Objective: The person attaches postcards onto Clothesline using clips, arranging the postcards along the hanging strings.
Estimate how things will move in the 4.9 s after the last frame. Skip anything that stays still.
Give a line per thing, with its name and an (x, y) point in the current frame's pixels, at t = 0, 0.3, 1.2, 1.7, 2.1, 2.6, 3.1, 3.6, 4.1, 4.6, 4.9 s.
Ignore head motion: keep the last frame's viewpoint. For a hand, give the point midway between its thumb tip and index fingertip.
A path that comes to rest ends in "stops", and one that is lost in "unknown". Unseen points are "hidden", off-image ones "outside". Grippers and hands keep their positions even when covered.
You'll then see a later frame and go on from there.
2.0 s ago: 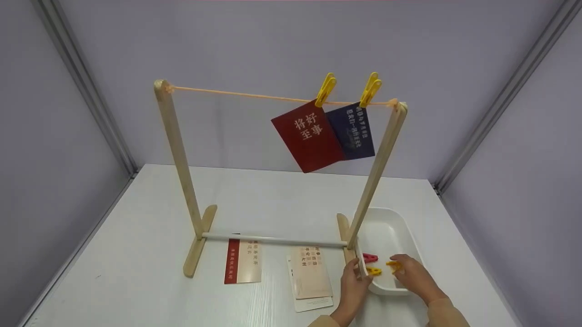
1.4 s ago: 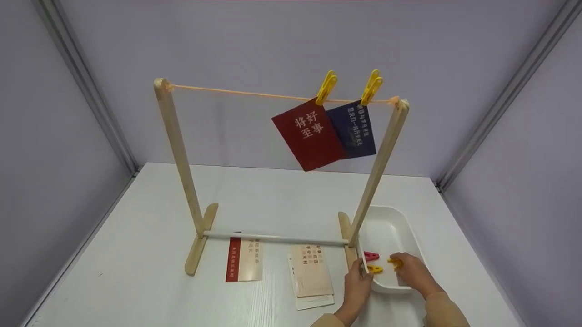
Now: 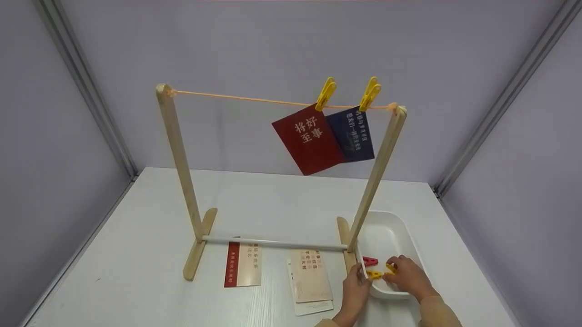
beige postcard with red characters: (310, 275) (310, 275) (310, 275) (310, 275) (312, 276) (308, 275) (301, 261) (296, 232) (292, 213) (288, 197) (285, 186)
yellow clothespin: (392, 268) (392, 266) (394, 260) (394, 261) (393, 261) (393, 262) (394, 264) (397, 258) (414, 221) (438, 146) (427, 81)
left hand: (367, 272) (367, 272) (363, 268) (301, 272) (298, 264) (289, 252) (281, 244) (275, 215) (270, 194) (264, 180) (261, 169)
right hand: (385, 273) (386, 270) (387, 258) (387, 258) (386, 259) (386, 258) (388, 257) (394, 252) (413, 216) (437, 144) (426, 77)

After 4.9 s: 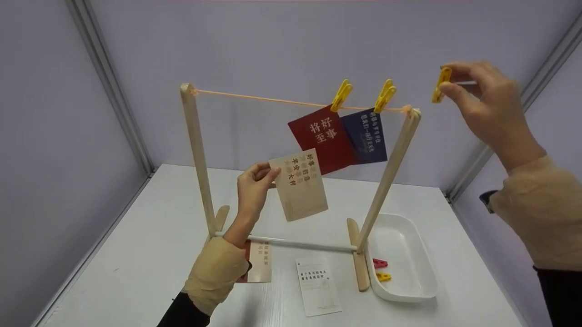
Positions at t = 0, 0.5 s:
beige postcard with red characters: (299, 184) (289, 152)
yellow clothespin: (442, 84) (363, 53)
left hand: (276, 167) (261, 135)
right hand: (441, 80) (361, 43)

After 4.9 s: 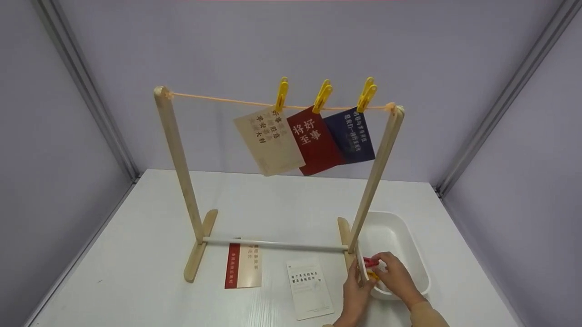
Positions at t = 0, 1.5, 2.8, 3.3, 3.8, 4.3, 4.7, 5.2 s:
white postcard with black text: (310, 289) (310, 289) (310, 289) (310, 289) (310, 289) (310, 292) (298, 272) (285, 260)
red clothespin: (371, 263) (367, 260) (379, 252) (380, 255) stops
left hand: (366, 266) (367, 270) (368, 271) (342, 257) (299, 276) (295, 273) (283, 253) (274, 245)
right hand: (370, 265) (360, 260) (376, 245) (378, 249) stops

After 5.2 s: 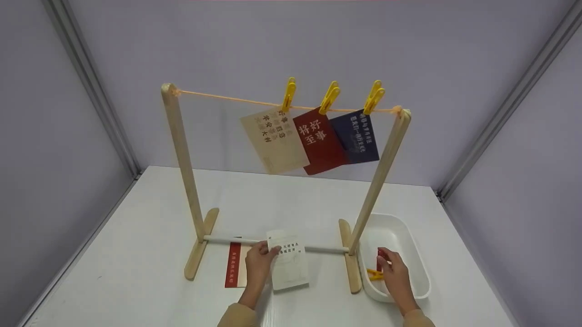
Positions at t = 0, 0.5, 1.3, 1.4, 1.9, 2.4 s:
white postcard with black text: (288, 260) (285, 248) (273, 226) (269, 222) (249, 189) (235, 160)
red clothespin: (380, 259) (387, 248) (426, 178) (430, 167) (437, 115) (411, 67)
left hand: (275, 245) (272, 232) (258, 212) (254, 208) (234, 181) (222, 152)
right hand: (377, 252) (387, 241) (428, 169) (432, 158) (441, 102) (413, 51)

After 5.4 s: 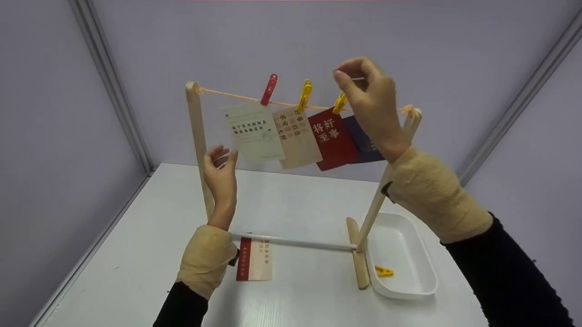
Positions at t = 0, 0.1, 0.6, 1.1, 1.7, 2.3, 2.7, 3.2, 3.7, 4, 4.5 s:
yellow clothespin: (384, 272) (384, 272) (384, 272) (384, 272) (384, 272) (384, 272) (384, 265) (380, 265) (379, 260) (379, 260) (382, 254)
left hand: (229, 149) (233, 157) (275, 188) (302, 221) (341, 254) (374, 266) stops
right hand: (335, 73) (354, 85) (407, 161) (403, 220) (394, 254) (383, 263) (375, 267) (373, 267) (371, 261) (371, 261) (371, 254)

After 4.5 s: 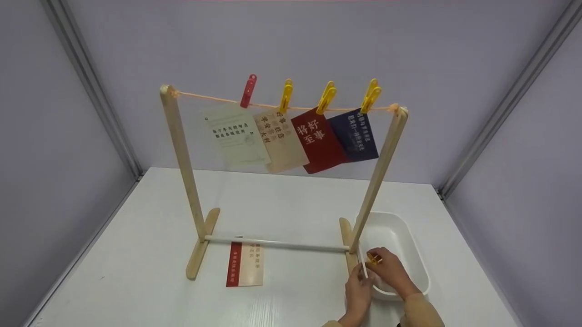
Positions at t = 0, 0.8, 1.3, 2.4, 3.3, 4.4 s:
cream postcard with a red stripe: (245, 263) (245, 263) (244, 258) (219, 282) (200, 232) (185, 147)
yellow clothespin: (374, 260) (384, 258) (372, 262) (380, 259) (375, 204) (241, 41)
left hand: (367, 269) (311, 258) (254, 265) (204, 288) (193, 245) (180, 163)
right hand: (365, 259) (379, 254) (370, 255) (378, 256) (378, 203) (242, 31)

